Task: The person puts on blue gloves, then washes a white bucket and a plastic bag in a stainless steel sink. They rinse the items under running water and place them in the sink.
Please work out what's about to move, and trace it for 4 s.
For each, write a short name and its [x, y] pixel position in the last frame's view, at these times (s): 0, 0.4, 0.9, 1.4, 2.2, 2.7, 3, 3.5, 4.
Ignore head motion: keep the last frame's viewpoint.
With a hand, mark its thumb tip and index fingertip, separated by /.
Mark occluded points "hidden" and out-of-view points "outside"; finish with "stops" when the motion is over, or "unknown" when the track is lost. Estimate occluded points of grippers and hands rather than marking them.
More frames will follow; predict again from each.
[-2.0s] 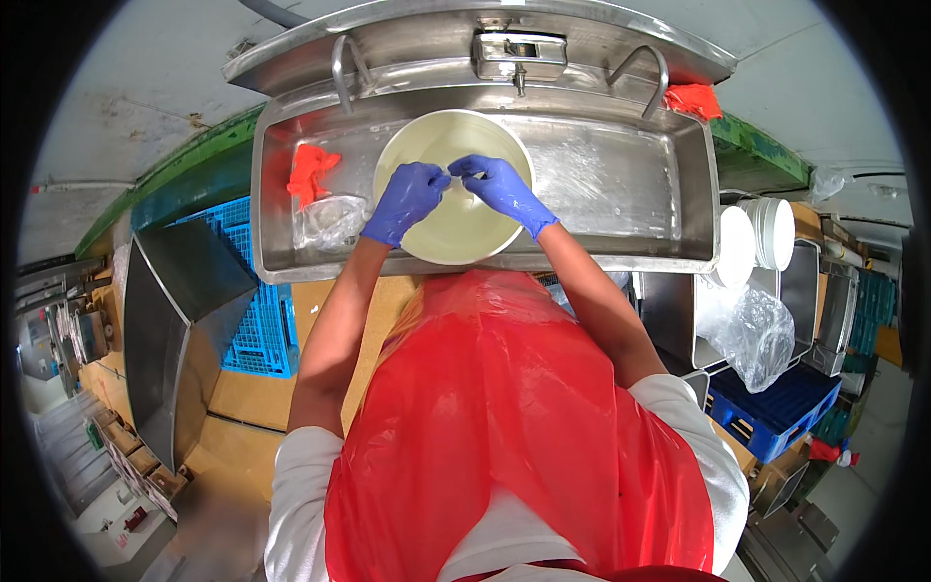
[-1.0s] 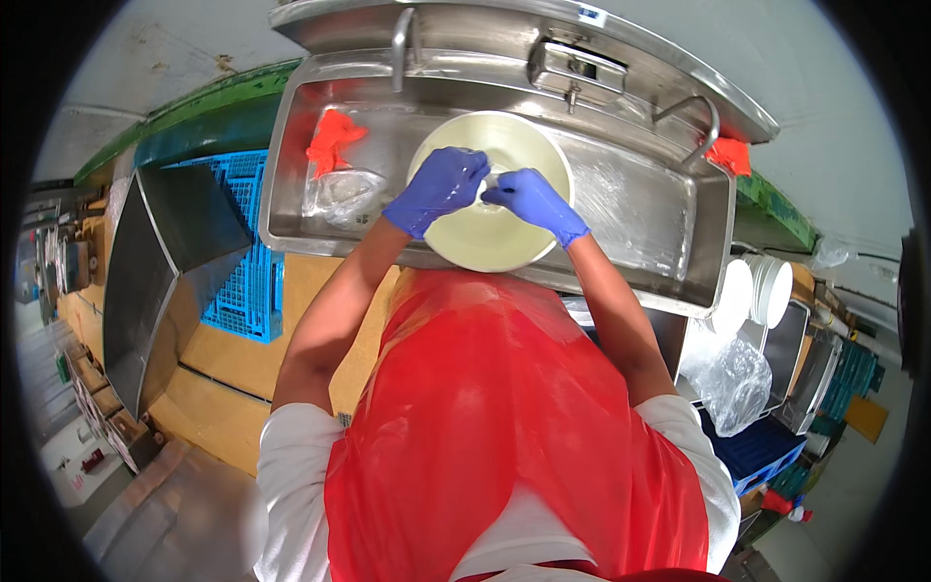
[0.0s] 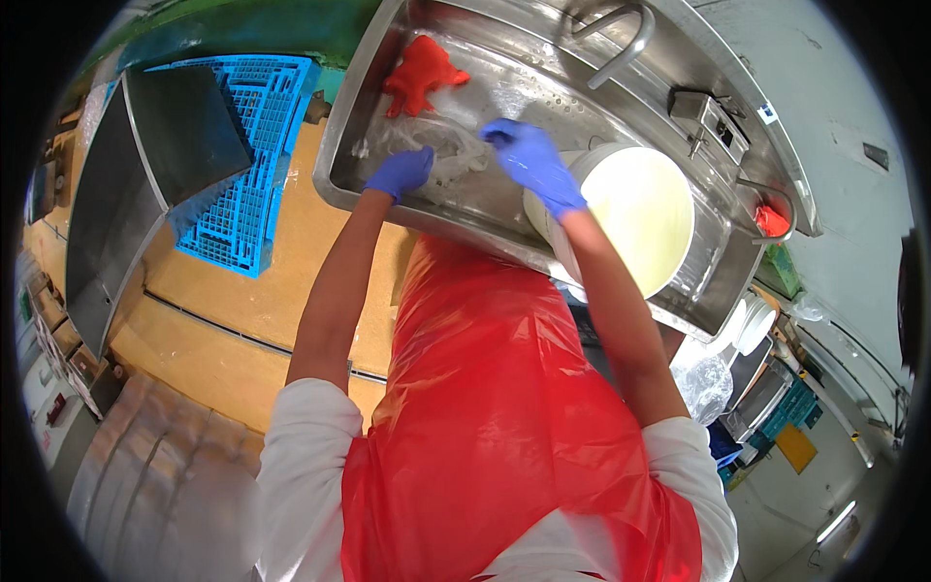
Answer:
crumpled clear plastic bag with rolled rim: [433, 148] [432, 173] [423, 152] [419, 168] [432, 162] [448, 163] [444, 162] [449, 164] [452, 169]
left hand: [430, 158]/[424, 161] [427, 187]/[426, 185] [418, 171]/[419, 170] [389, 154]/[389, 154] [409, 166]/[411, 153] [429, 156]/[426, 141] [443, 148]/[439, 144] [432, 155]/[439, 149] [440, 142]/[436, 136]
right hand: [496, 139]/[486, 133] [459, 166]/[458, 156] [446, 145]/[442, 125] [442, 142]/[445, 140] [455, 159]/[459, 160] [482, 160]/[480, 160] [556, 206]/[548, 204] [573, 199]/[560, 202] [591, 237]/[576, 242]

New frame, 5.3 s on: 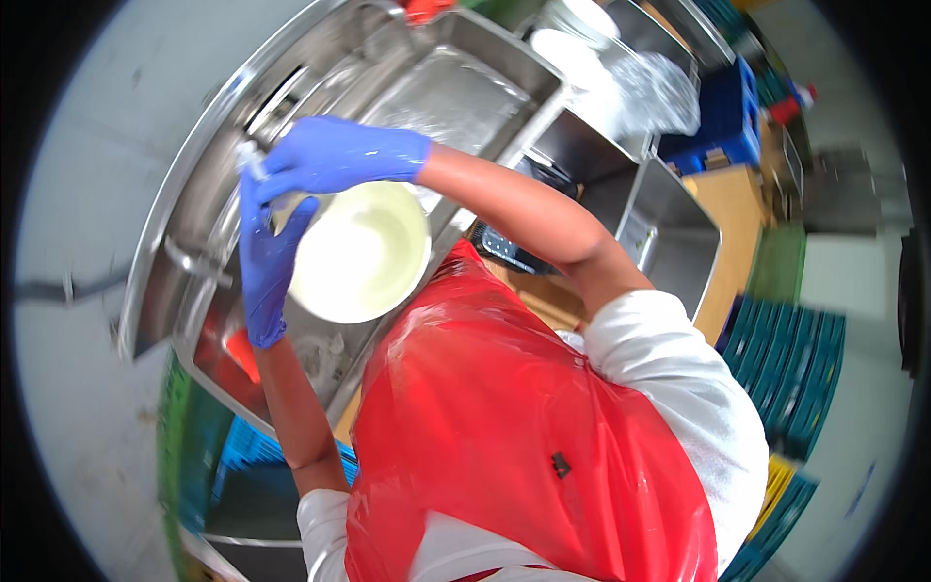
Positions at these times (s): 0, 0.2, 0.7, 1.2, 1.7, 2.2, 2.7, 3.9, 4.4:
small clear plastic bag: [265, 186] [293, 152] [339, 161] [397, 134] [420, 91] [411, 106] [418, 93] [365, 374] [327, 352]
left hand: [296, 200]/[266, 161] [296, 149]/[282, 120] [326, 132]/[336, 120] [397, 116]/[401, 127] [418, 91]/[421, 96] [403, 97]/[404, 96] [403, 88]/[407, 90] [334, 385]/[341, 376] [295, 360]/[293, 348]
right hand: [266, 199]/[279, 188] [261, 160]/[277, 143] [303, 139]/[323, 121] [380, 101]/[379, 112] [415, 70]/[411, 76] [408, 90]/[404, 103] [421, 81]/[414, 91] [427, 322]/[414, 318] [339, 322]/[336, 323]

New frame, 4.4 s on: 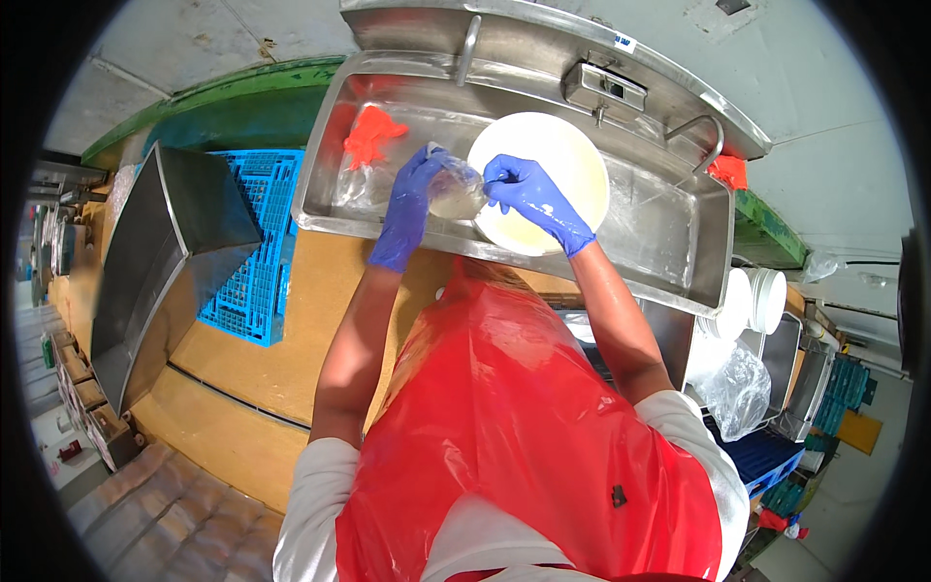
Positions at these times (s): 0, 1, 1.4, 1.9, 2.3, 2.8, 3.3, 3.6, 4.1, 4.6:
small clear plastic bag: [455, 189] [509, 194] [513, 180] [520, 171] [536, 174] stops
left hand: [437, 159]/[447, 155] [503, 172]/[508, 173] [509, 165]/[514, 162] [518, 156]/[516, 151] [527, 168]/[530, 170] [538, 173]/[539, 172] [535, 169]/[538, 166] [531, 158]/[535, 159] [543, 165]/[539, 164] [539, 165]/[542, 162]
right hand: [490, 191]/[487, 190] [528, 171]/[526, 184] [527, 200]/[522, 197] [553, 190]/[552, 180] [559, 175]/[556, 180] [540, 169]/[549, 178] [543, 173]/[541, 171] stops

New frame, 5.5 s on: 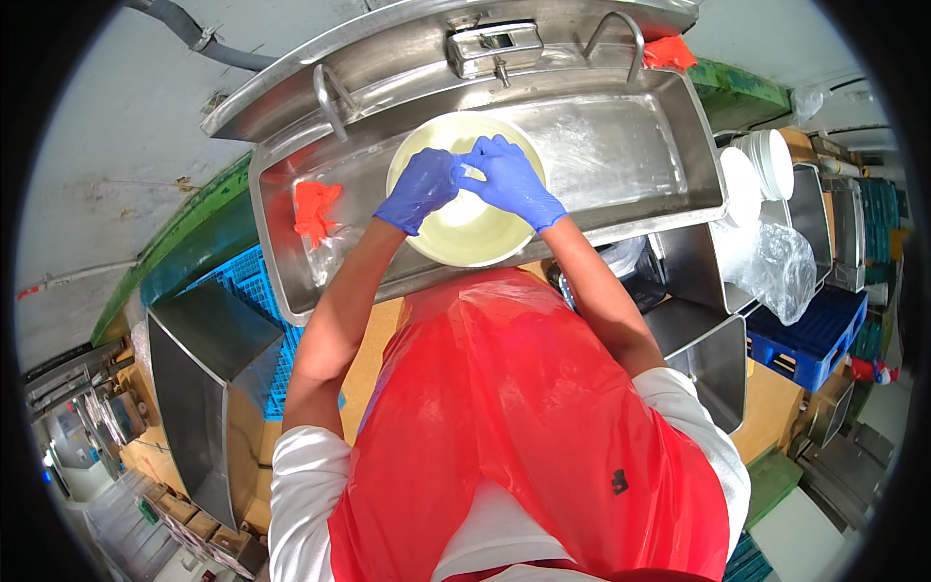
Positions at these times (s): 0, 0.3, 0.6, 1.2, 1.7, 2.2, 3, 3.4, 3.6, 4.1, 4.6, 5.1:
small clear plastic bag: [461, 178] [461, 165] [466, 173] [373, 200] [357, 269] hidden hidden hidden hidden hidden hidden hidden
small clear plastic bag: hidden hidden hidden hidden hidden [356, 255] [357, 190] [444, 171] [493, 168] [523, 174] [543, 165] [591, 148]
left hand: [455, 171]/[454, 173] [453, 168]/[451, 171] [456, 171]/[458, 167] [361, 204]/[362, 199] [360, 282]/[362, 283] [356, 292]/[360, 292] [343, 285]/[343, 278] [346, 290]/[342, 285] [334, 290]/[329, 288] [327, 270]/[325, 267] [529, 169]/[538, 144] [589, 133]/[588, 125]
right hand: [461, 180]/[460, 163] [458, 179]/[461, 175] [467, 177]/[467, 177] [500, 186]/[495, 176] [347, 252]/[342, 251] [361, 250]/[366, 249] [381, 167]/[374, 167] [475, 150]/[463, 145] [529, 152]/[513, 148] [561, 166]/[544, 161] [572, 156]/[558, 152] [612, 148]/[603, 144]

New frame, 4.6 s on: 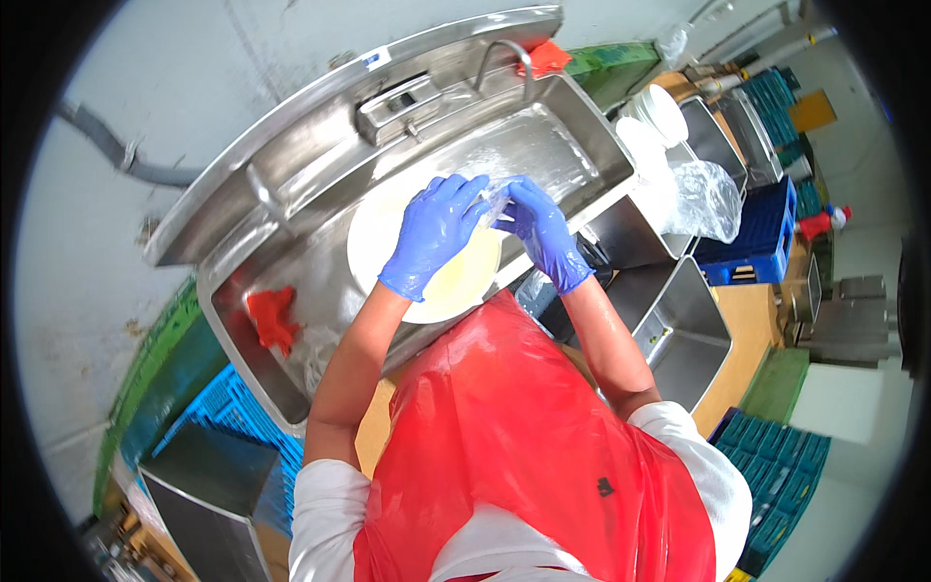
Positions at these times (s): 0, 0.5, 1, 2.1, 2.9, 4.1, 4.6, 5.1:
small clear plastic bag: [493, 202] [520, 173] [516, 146] [525, 149] [514, 173] [340, 306] [405, 261] [407, 263]
left hand: [485, 210]/[484, 185] [518, 161]/[513, 154] [499, 125]/[511, 131] [523, 138]/[520, 138] [537, 202]/[531, 178] [322, 292]/[333, 285] [390, 246]/[395, 248] [390, 247]/[394, 254]
right hand: [514, 186]/[500, 186] [536, 166]/[526, 166] [533, 139]/[513, 139] [536, 152]/[530, 139] [518, 178]/[510, 173] [370, 294]/[368, 292] [408, 239]/[411, 247] [403, 239]/[405, 250]

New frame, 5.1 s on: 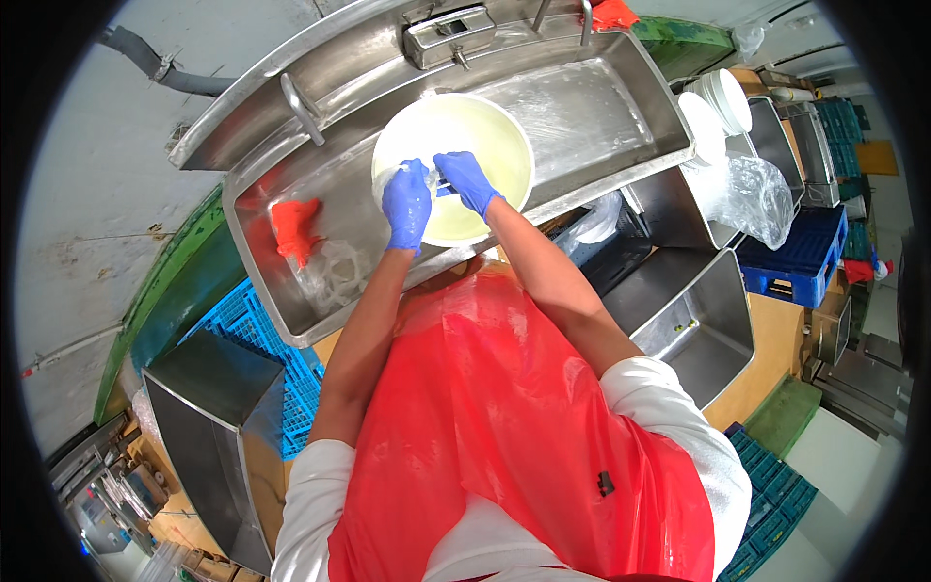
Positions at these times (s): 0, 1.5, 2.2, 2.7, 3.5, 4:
left hand: [417, 164]/[421, 173] [434, 175]/[437, 170] [442, 170]/[441, 167] [442, 169]/[441, 175] [443, 168]/[435, 165] [433, 171]/[429, 178]
right hand: [433, 160]/[434, 171] [462, 156]/[458, 158] [441, 167]/[443, 166] [449, 169]/[440, 168] [442, 167]/[444, 165] [450, 177]/[434, 155]

